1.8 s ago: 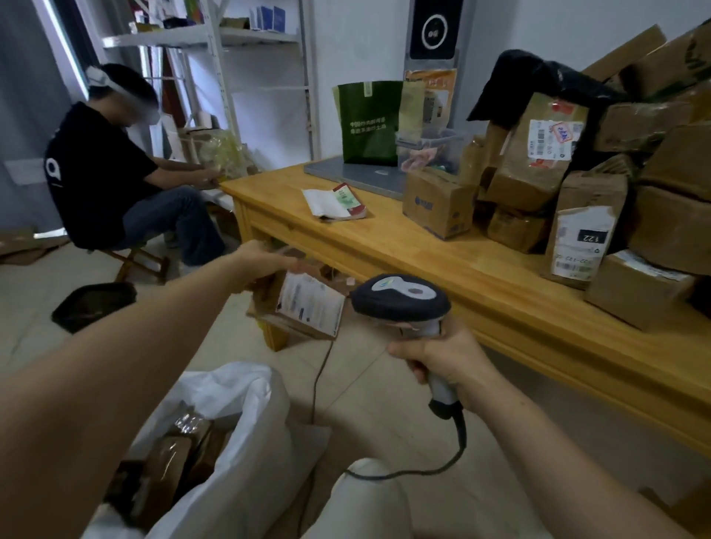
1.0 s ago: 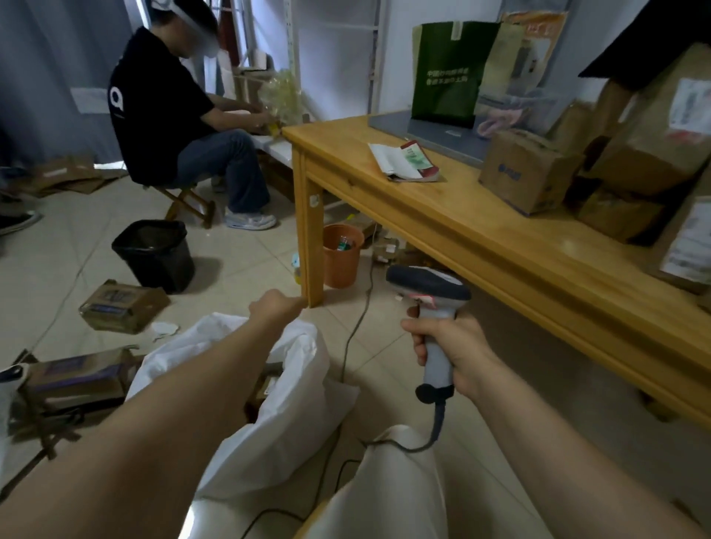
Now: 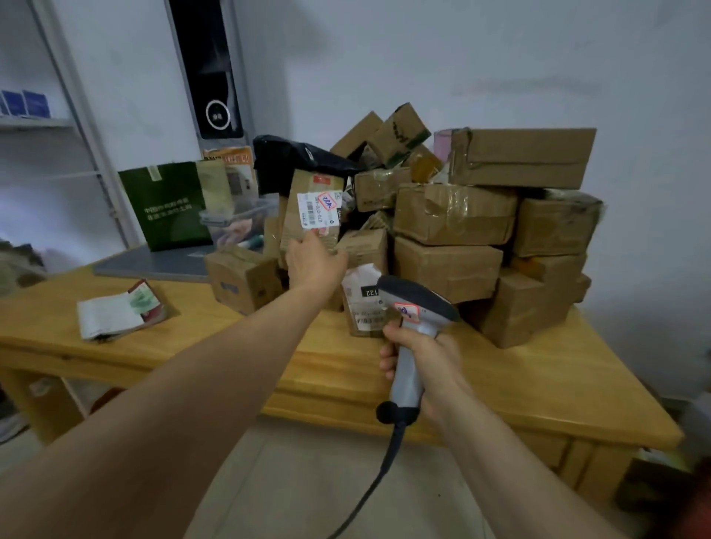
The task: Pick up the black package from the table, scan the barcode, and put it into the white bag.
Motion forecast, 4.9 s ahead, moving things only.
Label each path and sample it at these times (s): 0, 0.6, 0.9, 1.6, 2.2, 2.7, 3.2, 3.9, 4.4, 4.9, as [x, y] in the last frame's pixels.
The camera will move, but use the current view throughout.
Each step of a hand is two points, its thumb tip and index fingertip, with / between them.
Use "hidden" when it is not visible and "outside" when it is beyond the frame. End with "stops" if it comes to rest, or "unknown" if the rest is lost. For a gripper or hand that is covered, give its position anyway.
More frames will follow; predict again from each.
handheld barcode scanner: [413, 331] [363, 263] [340, 233] [304, 270] [314, 345] [332, 408] [302, 419] [363, 398] [394, 393] [257, 454]
black plastic package: [298, 159] [305, 159] [311, 162] [235, 120] [196, 216] [248, 387] [255, 378] [286, 409] [296, 418] [198, 392]
left hand: [343, 249]/[316, 234] [292, 180]/[287, 148] [296, 155]/[304, 131] [187, 123]/[188, 134] [121, 281]/[120, 273] [148, 454]/[159, 432] [194, 424]/[167, 446] [245, 348]/[263, 294] [270, 378]/[272, 370] [150, 363]/[150, 360]
right hand: [380, 331]/[384, 337] [337, 264]/[338, 269] [315, 233]/[317, 241] [277, 271]/[283, 279] [280, 342]/[289, 343] [295, 402]/[301, 404] [265, 420]/[282, 421] [335, 411]/[351, 394] [362, 397]/[380, 383] [229, 492]/[237, 497]

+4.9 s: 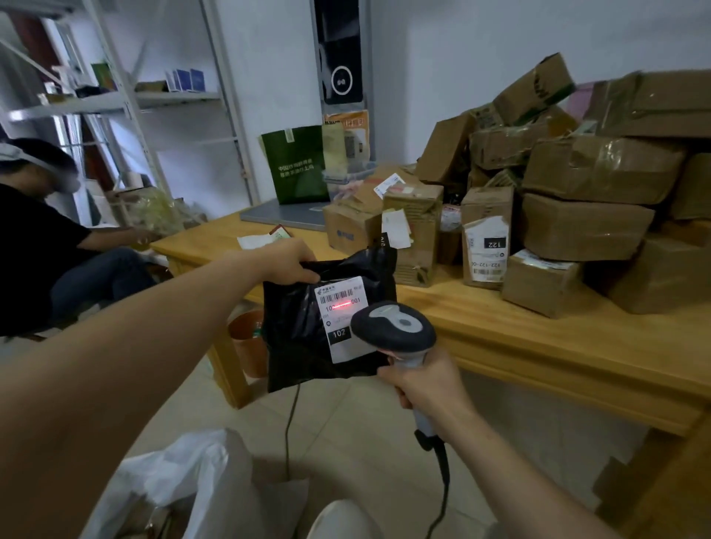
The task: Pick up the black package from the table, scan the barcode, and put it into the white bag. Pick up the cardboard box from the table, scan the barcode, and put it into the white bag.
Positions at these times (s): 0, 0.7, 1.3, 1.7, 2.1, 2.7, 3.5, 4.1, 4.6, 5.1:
handheld barcode scanner: [404, 350] [376, 349] [305, 360] [282, 373] [351, 338] [468, 290] [500, 316] [490, 334] [477, 307] [443, 297]
black plastic package: [328, 317] [294, 329] [123, 437] [40, 530] hidden hidden hidden [158, 450] stops
taped cardboard box labeled 070: [411, 233] [411, 233] [411, 233] [411, 233] [411, 233] [409, 234] [427, 287] [431, 303] [376, 230] [350, 224]
left hand: [318, 276]/[314, 276] [297, 280]/[293, 280] [145, 368]/[133, 369] [92, 452]/[75, 468] [270, 336]/[262, 334] [428, 202]/[415, 174] [408, 345]/[413, 281] [414, 338]/[415, 329] [380, 286]/[367, 260] [379, 280]/[338, 255]
right hand: [382, 373]/[391, 376] [357, 373]/[367, 376] [285, 386]/[289, 365] [263, 402]/[269, 391] [329, 353]/[333, 352] [435, 298]/[442, 296] [466, 307]/[481, 302] [456, 321]/[481, 309] [443, 289]/[446, 298] [397, 297]/[417, 299]

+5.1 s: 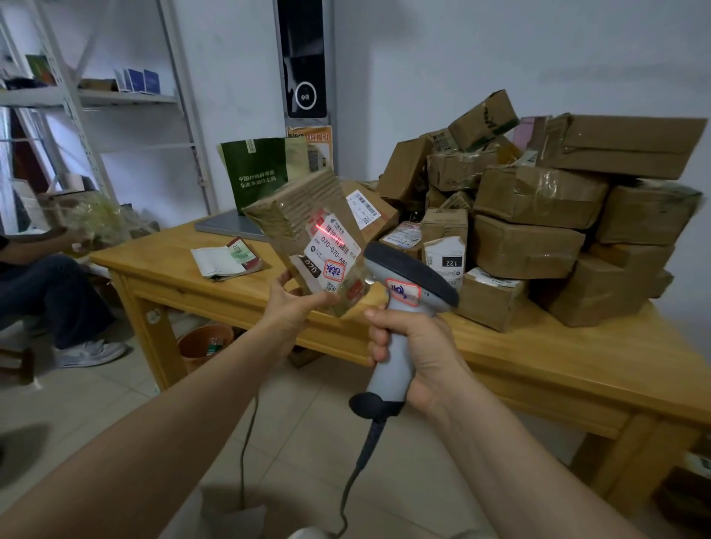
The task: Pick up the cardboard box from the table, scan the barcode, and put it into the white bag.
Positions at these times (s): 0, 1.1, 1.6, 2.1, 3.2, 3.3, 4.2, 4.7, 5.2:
handheld barcode scanner: [401, 317] [387, 320] [264, 386] [231, 420] [488, 331] [492, 333] [453, 360] [463, 355] [436, 317]
taped cardboard box labeled 070: [311, 241] [301, 250] [87, 467] outside hidden hidden hidden hidden hidden
cardboard box labeled 122: [446, 244] [446, 244] [446, 244] hidden [447, 259] [446, 260] [384, 298] [378, 288] [350, 263]
left hand: [340, 298]/[299, 271] [327, 303]/[290, 286] [80, 438]/[117, 466] [91, 470]/[92, 513] [481, 213]/[419, 201] [480, 215]/[421, 210] [380, 298]/[318, 268] [383, 303]/[350, 268] [346, 288]/[309, 253]
right hand: [357, 317]/[376, 319] [349, 310]/[362, 314] [228, 397]/[239, 396] [196, 429]/[205, 428] [452, 335]/[466, 330] [456, 338]/[469, 333] [417, 364]/[429, 356] [425, 356]/[437, 354] [395, 318]/[411, 321]

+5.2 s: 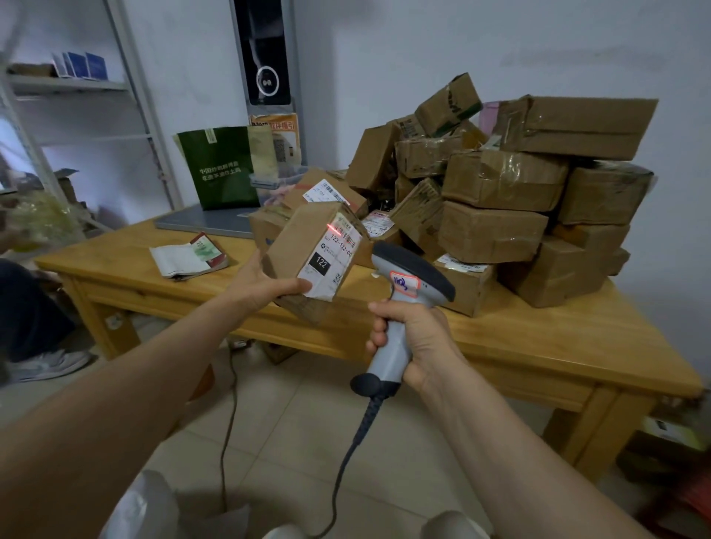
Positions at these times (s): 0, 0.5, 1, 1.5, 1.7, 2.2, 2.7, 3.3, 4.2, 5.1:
handheld barcode scanner: [403, 307] [389, 301] [272, 344] [162, 431] [156, 437] [150, 453] [182, 445] [243, 415] [558, 242] [618, 229]
cardboard box labeled 122: [314, 256] [295, 260] [85, 342] outside outside outside outside outside stops
long cardboard box: [575, 127] [575, 127] [575, 127] [575, 127] [575, 127] [575, 127] [575, 127] [575, 127] [575, 127] [584, 61]
left hand: [312, 282]/[273, 247] [299, 284]/[254, 249] [128, 345]/[114, 356] outside outside outside outside [152, 480]/[140, 444] [509, 170]/[497, 134] [571, 103]/[531, 50]
right hand: [362, 310]/[378, 312] [347, 305]/[362, 308] [234, 361]/[244, 356] [127, 462]/[134, 450] [122, 469]/[128, 458] [117, 485]/[122, 475] [151, 472]/[157, 460] [214, 437]/[222, 425] [519, 244]/[532, 240] [567, 231]/[583, 229]

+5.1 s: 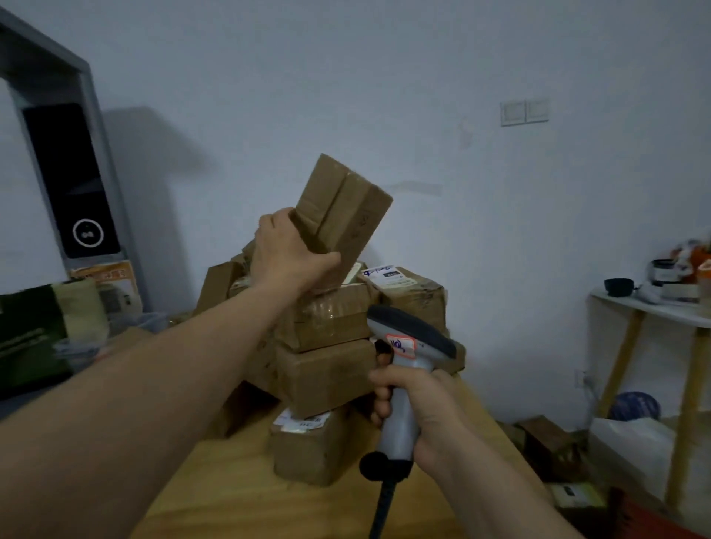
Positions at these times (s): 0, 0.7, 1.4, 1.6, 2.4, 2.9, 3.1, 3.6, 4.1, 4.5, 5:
handheld barcode scanner: [403, 372] [257, 528] outside outside outside outside outside outside outside outside outside
long cardboard box: [336, 220] outside outside outside [54, 516] outside outside hidden hidden hidden hidden
left hand: [338, 253]/[294, 212] [88, 502]/[80, 515] [101, 490]/[95, 476] [144, 537]/[104, 509] outside/[64, 526] outside outside unknown
right hand: [362, 384]/[374, 380] outside outside outside outside outside outside outside outside outside outside

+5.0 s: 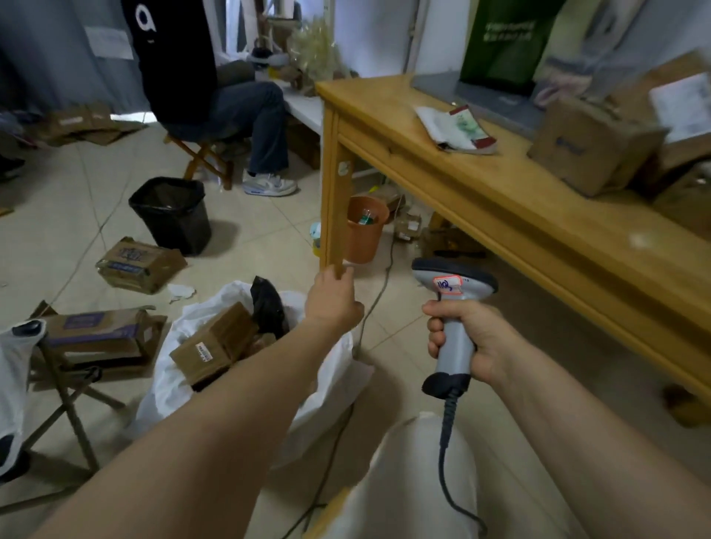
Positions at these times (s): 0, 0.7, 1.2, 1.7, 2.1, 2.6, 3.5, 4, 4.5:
handheld barcode scanner: [455, 311] outside outside outside outside outside outside outside outside
left hand: [360, 300]/[353, 266] outside outside outside outside outside outside [665, 128]/outside [612, 136]/outside
right hand: [422, 316]/[431, 310] outside outside outside outside outside outside outside outside

